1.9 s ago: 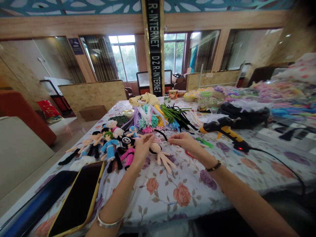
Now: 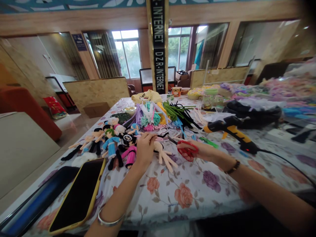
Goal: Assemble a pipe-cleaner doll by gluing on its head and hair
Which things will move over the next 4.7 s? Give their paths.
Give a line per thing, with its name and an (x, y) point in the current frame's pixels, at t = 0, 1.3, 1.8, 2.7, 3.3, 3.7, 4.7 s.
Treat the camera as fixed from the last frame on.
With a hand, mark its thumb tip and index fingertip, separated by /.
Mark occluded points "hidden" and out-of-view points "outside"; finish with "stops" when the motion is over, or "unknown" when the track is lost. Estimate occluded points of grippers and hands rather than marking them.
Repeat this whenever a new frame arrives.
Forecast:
red-handled scissors: (183, 147) (179, 152) (179, 153) (178, 153) (179, 153) (177, 154) (180, 147)
right hand: (176, 145)/(184, 152) (172, 149)/(179, 157) (175, 156)/(178, 159) (179, 156)/(182, 152) (177, 152)/(180, 150) (176, 158)/(178, 159) (173, 142)/(179, 153)

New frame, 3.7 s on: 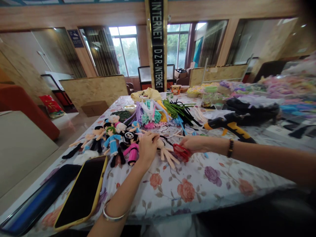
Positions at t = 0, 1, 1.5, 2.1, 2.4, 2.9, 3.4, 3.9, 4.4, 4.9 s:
short black pipe cleaner: (164, 137) (163, 134) (170, 139) (173, 136) (179, 128) (183, 130) (180, 130) (179, 129) (175, 127) (174, 126)
red-handled scissors: (179, 150) (182, 143) (187, 154) stops
green lighter: (210, 139) (210, 139) (210, 139) (210, 139) (210, 139) (210, 139) (203, 132) (194, 124) (184, 138) (180, 140)
left hand: (158, 136)/(160, 136) (158, 135)/(159, 135) (166, 137)/(169, 138) (172, 138)/(171, 127) (175, 132)/(172, 133) (183, 124)/(183, 127) (179, 124)/(179, 127) (178, 123)/(177, 127) (174, 121)/(173, 125) (172, 120)/(170, 125)
right hand: (178, 154)/(180, 155) (175, 139)/(181, 149) (177, 142)/(178, 146) (178, 143)/(178, 147) (182, 136)/(181, 137) (186, 131)/(185, 135) (204, 137)/(208, 138) (195, 127)/(193, 130) (182, 131)/(184, 139) (177, 135)/(180, 142)

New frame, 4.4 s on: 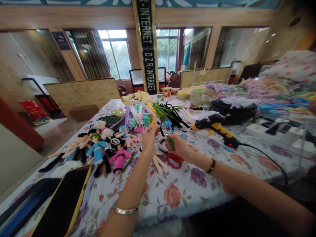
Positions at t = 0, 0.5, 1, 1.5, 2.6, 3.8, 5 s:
green lighter: (170, 142) (167, 145) (168, 146) (168, 145) (168, 144) (174, 137) (168, 147)
right hand: (167, 135)/(170, 143) (163, 139)/(166, 146) (164, 141)/(167, 146) (164, 141)/(167, 146) (164, 141)/(165, 144) (164, 136)/(168, 141) (163, 138)/(166, 148)

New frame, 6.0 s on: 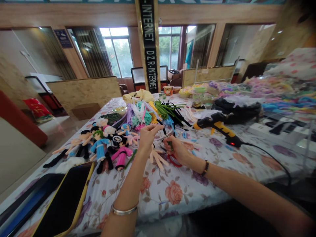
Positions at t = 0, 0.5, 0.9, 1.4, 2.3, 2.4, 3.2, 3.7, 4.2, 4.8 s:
short black pipe cleaner: (164, 130) (164, 131) (164, 130) (163, 130) (160, 128) (160, 128) (160, 127) (158, 127) (156, 125) (164, 130)
red-handled scissors: (173, 159) (173, 159) (173, 159) (173, 159) (173, 159) (173, 159) (173, 159) (172, 155) (171, 139) (177, 128)
green lighter: (170, 144) (171, 143) (170, 143) (170, 143) (172, 131) (174, 131) (197, 137) (203, 142) stops
left hand: (163, 126)/(161, 131) (163, 127)/(162, 129) (163, 126)/(162, 129) (162, 126)/(162, 128) (159, 125)/(158, 128) (159, 125)/(158, 128) (160, 124)/(158, 126) (157, 125)/(157, 127) (154, 122)/(152, 122) (165, 129)/(162, 130)
right hand: (166, 141)/(169, 145) (166, 140)/(170, 145) (166, 140)/(169, 145) (166, 140)/(169, 144) (168, 131)/(171, 137) (173, 135)/(175, 136) (200, 137)/(201, 138) (174, 159)/(177, 155) (173, 141)/(175, 143) (170, 127)/(171, 127)

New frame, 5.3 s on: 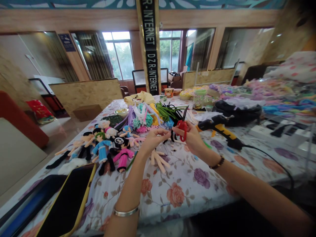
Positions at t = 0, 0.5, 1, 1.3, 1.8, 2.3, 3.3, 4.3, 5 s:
short black pipe cleaner: (172, 135) (170, 127) (158, 123) (160, 126) stops
red-handled scissors: (183, 126) (182, 127) (175, 143) stops
left hand: (173, 134)/(171, 137) (170, 132)/(168, 133) (159, 126)/(157, 127) (161, 129)/(158, 130) stops
right hand: (173, 128)/(179, 126) (173, 127)/(180, 126) (172, 148)/(177, 143) (171, 151)/(177, 145) stops

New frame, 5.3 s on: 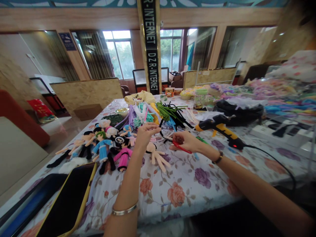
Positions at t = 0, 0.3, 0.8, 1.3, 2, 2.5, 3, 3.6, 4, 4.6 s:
short black pipe cleaner: (161, 126) (161, 126) (161, 126) (161, 126) (156, 119) (159, 120) (159, 120) (159, 120) (161, 121) (163, 121)
red-handled scissors: (176, 142) (176, 142) (176, 143) (175, 143) (177, 136) (177, 136) (177, 136) stops
left hand: (163, 129)/(160, 130) (163, 129)/(160, 131) (163, 129)/(159, 130) (163, 129)/(160, 130) (160, 123)/(157, 124) (163, 124)/(159, 125) (163, 124)/(160, 125) (163, 124)/(160, 125) (163, 125)/(161, 125) (165, 125)/(163, 126)
right hand: (170, 151)/(177, 145) (170, 150)/(177, 145) (170, 150)/(176, 145) (170, 150)/(177, 145) (170, 139)/(176, 135) (171, 137)/(178, 134) (172, 137)/(178, 134) (172, 136)/(178, 133) (171, 138)/(178, 135) (172, 140)/(178, 137)

